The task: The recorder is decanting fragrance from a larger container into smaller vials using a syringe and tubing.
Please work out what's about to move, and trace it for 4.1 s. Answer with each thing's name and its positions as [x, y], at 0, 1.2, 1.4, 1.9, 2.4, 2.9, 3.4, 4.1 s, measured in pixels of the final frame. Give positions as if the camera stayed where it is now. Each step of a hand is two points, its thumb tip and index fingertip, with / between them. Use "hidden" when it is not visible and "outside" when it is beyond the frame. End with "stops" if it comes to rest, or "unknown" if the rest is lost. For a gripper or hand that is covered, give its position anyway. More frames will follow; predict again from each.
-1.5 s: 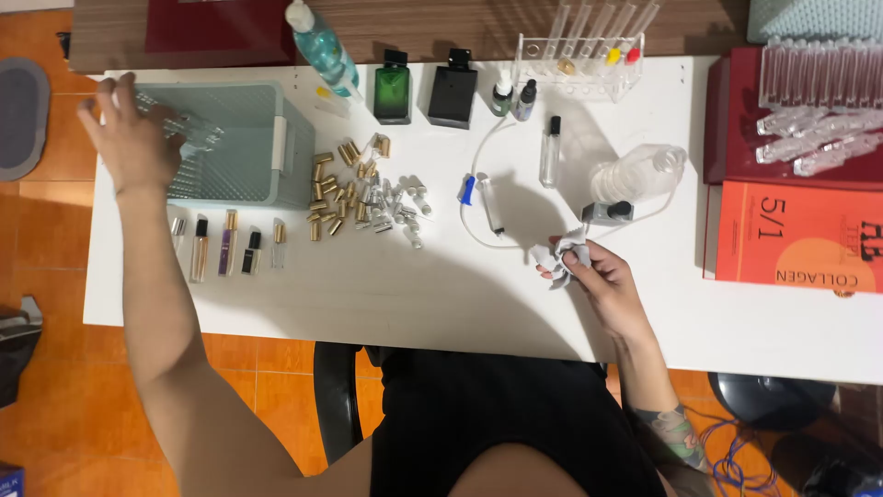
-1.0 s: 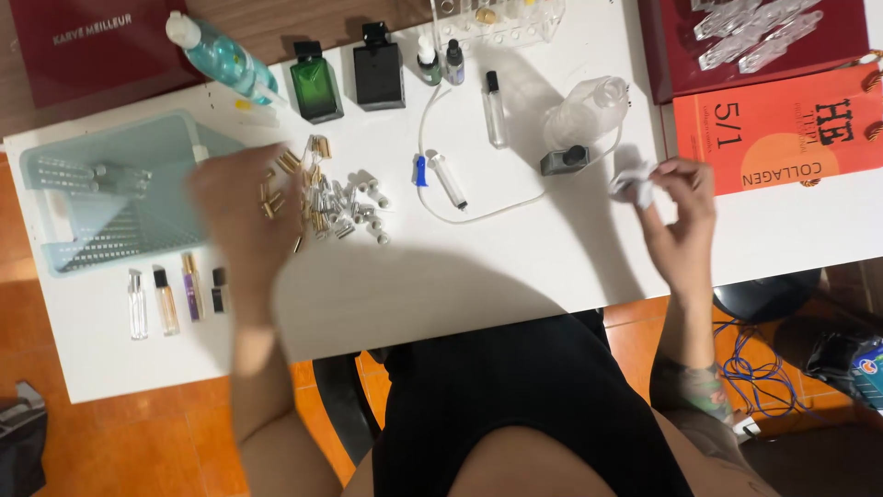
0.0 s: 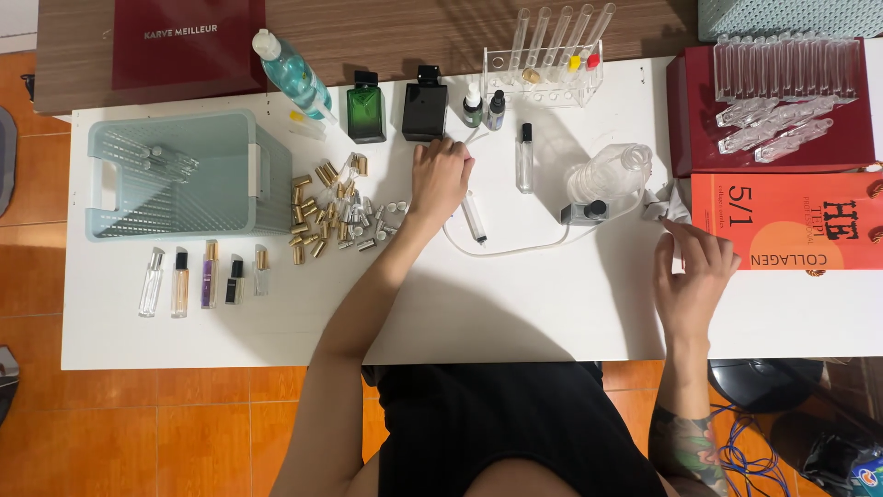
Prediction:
plastic syringe: [473, 217] [480, 207] [488, 218] [511, 248] [609, 202] [627, 170] [639, 155] [590, 156]
clear tube with blue clamp: [448, 232] [448, 232] [445, 187] [436, 233] [373, 253] [303, 306] [289, 309] [293, 287]
left hand: [472, 158]/[463, 159] [448, 163]/[444, 160] [456, 153]/[448, 150] [478, 139]/[470, 140] [493, 161]/[481, 157] [472, 196]/[479, 181] [476, 190]/[474, 177] [473, 174]/[477, 160]
right hand: [666, 237]/[664, 227] [477, 223]/[484, 194] [487, 235]/[489, 202] [509, 261]/[511, 225] [594, 216]/[615, 173] [622, 184]/[667, 137] [632, 163]/[688, 144] [582, 174]/[579, 135]

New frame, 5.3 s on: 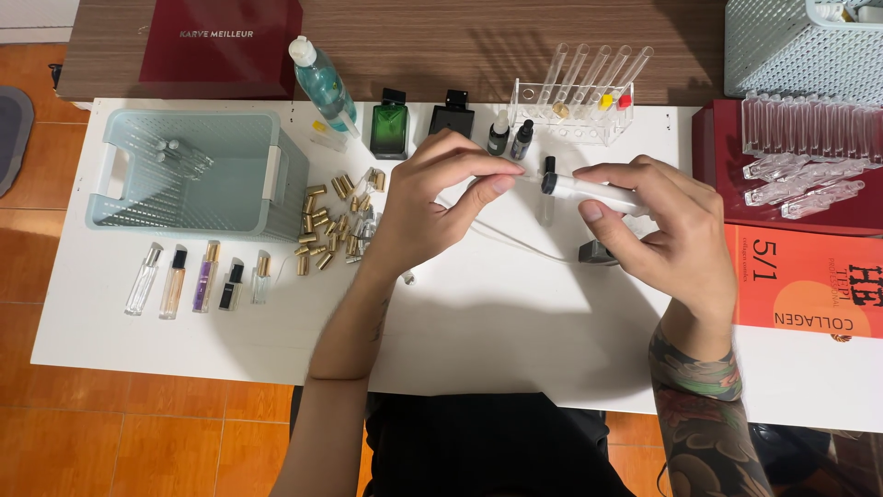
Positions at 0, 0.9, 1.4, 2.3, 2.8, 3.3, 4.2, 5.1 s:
plastic syringe: [597, 192] [584, 205] [575, 204] [579, 203] [582, 201] [739, 169] [750, 155] [534, 172]
clear tube with blue clamp: [483, 228] [494, 224] [499, 227] [491, 220] [461, 210] [518, 173] [521, 164] [449, 132]
left hand: [509, 184]/[513, 167] [492, 178]/[506, 179] [474, 181]/[501, 181] [495, 180]/[507, 179] [499, 180]/[512, 180] [507, 165]/[526, 174] [514, 190]/[521, 127] [502, 156]/[553, 151]
right hand: [584, 202]/[590, 177] [565, 215]/[570, 185] [558, 216]/[567, 189] [561, 213]/[568, 185] [566, 212]/[573, 184] [732, 173]/[736, 152] [760, 161]/[744, 155] [557, 218]/[560, 222]

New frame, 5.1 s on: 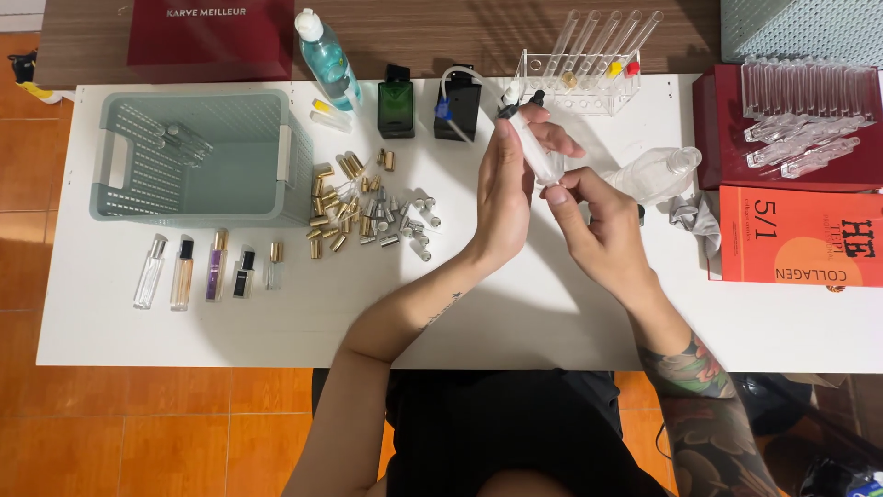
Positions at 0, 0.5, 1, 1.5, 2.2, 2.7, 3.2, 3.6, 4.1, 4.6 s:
plastic syringe: [531, 145] [518, 163] [522, 185] [526, 190] [557, 182] [704, 164] [704, 110] [706, 115] [689, 126] [684, 121]
clear tube with blue clamp: [443, 106] [453, 117] [455, 113] [458, 110] [456, 106] [479, 186] [492, 256] [495, 253] [476, 250] [486, 254]
left hand: [500, 129]/[550, 123] [487, 127]/[522, 142] [484, 120]/[516, 140] [488, 120]/[523, 143] [504, 126]/[547, 135] [594, 181]/[620, 156] [551, 166]/[557, 149] [552, 169]/[553, 154] [548, 172]/[550, 158] [549, 179]/[547, 167]
right hand: [554, 192]/[557, 196] [530, 209]/[536, 208] [538, 242]/[546, 246] [541, 255]/[549, 258] [583, 242]/[595, 247] [707, 179]/[680, 134] [755, 100]/[686, 122] [801, 113]/[692, 148] [869, 130]/[699, 182] [842, 109]/[700, 176]

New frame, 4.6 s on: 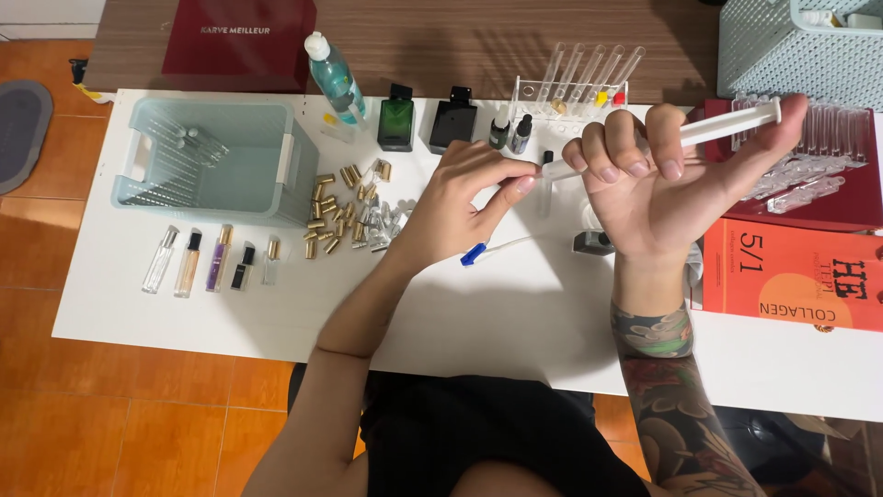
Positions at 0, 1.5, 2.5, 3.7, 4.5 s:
plastic syringe: [660, 141] [637, 153] [647, 144] [642, 147] [727, 182]
clear tube with blue clamp: [473, 254] [467, 258] [474, 260] [476, 260] [483, 283]
left hand: [533, 187]/[532, 176] [538, 195]/[530, 189] [548, 191]/[544, 186] [544, 191]/[541, 186] [531, 215]/[536, 219]
right hand: [806, 135]/[672, 190] [752, 116]/[672, 175] [760, 101]/[680, 169] [749, 105]/[679, 168] [872, 186]/[741, 209]

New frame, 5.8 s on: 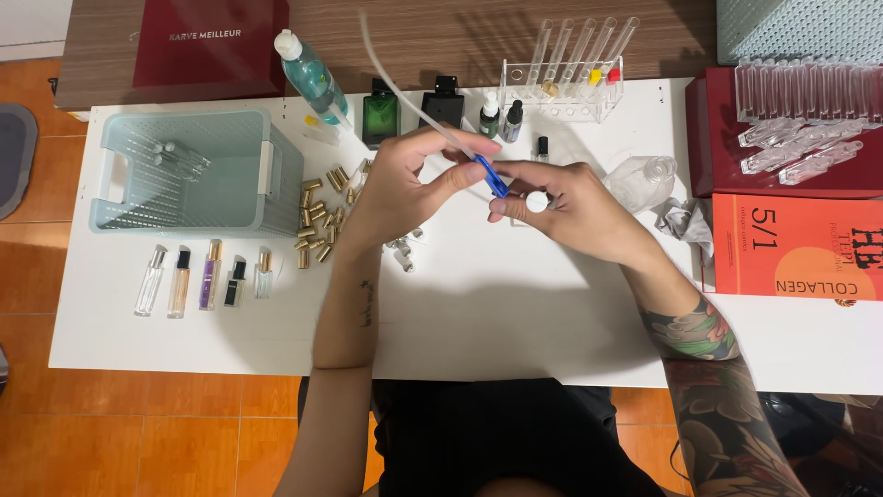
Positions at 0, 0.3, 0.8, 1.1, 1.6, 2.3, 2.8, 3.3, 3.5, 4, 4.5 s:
plastic syringe: [535, 202] [536, 194] [545, 184] [550, 189] [767, 108] [778, 105] [705, 129] [720, 112] [734, 105] [833, 156] outside
clear tube with blue clamp: [490, 175] [489, 170] [488, 173] [524, 213] [475, 200] [475, 195] [473, 194] [468, 188] stops
left hand: [482, 174]/[488, 155] [480, 169]/[488, 143] [493, 171]/[508, 164] [501, 187]/[519, 174] [478, 186]/[495, 170] [475, 201]/[485, 174] [474, 194]/[478, 172] [453, 185]/[433, 208] [448, 178]/[428, 212] [448, 163]/[431, 204] [367, 173]/[357, 225]
right hand: [498, 209]/[486, 186] [495, 206]/[488, 183] [503, 189]/[499, 188] [512, 193]/[519, 200] [757, 111]/[738, 113] [841, 50]/[793, 98] [813, 75]/[769, 135] [806, 69]/[755, 131] [808, 61]/[764, 130] unknown

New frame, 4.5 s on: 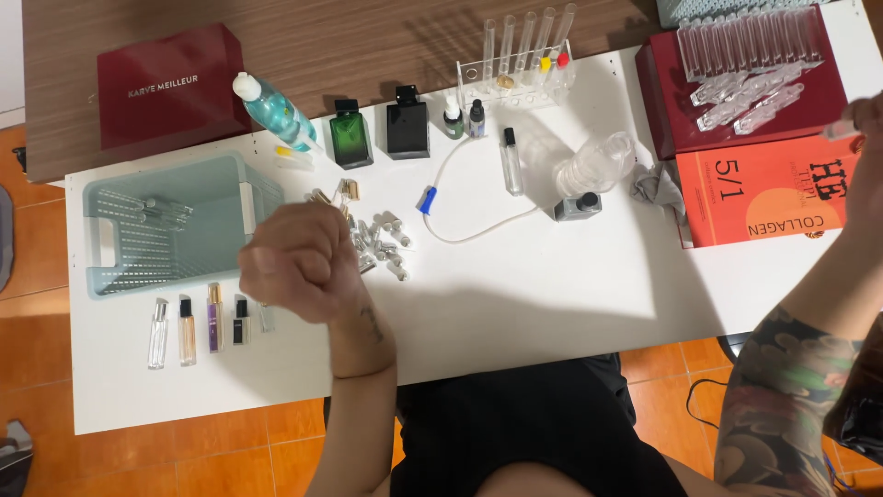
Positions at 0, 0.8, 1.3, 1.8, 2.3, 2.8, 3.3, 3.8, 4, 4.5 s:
plastic syringe: [844, 128] [835, 122] [829, 117] [735, 160] [573, 233] [580, 174] [578, 155] [600, 107] [580, 104] [562, 113]
clear glass vial: [768, 109] [768, 121] [768, 127] [798, 127] [475, 241] [428, 231] [440, 215] [466, 192] [477, 186] [477, 193]
left hand: [297, 233]/[305, 277] [218, 304]/[273, 309] [351, 300]/[356, 277] [427, 269]/[418, 266] [498, 265]/[492, 201] [462, 244]/[449, 204] [464, 226]/[453, 188] [487, 207]/[479, 172] stops
right hand: [876, 134]/[867, 152] [839, 123]/[843, 145] [795, 138]/[815, 133] [825, 137]/[824, 139] [507, 231]/[528, 197] [532, 199]/[565, 147] [555, 157]/[622, 114] [570, 108]/[659, 46] [557, 115]/[632, 63] [536, 116]/[607, 56]

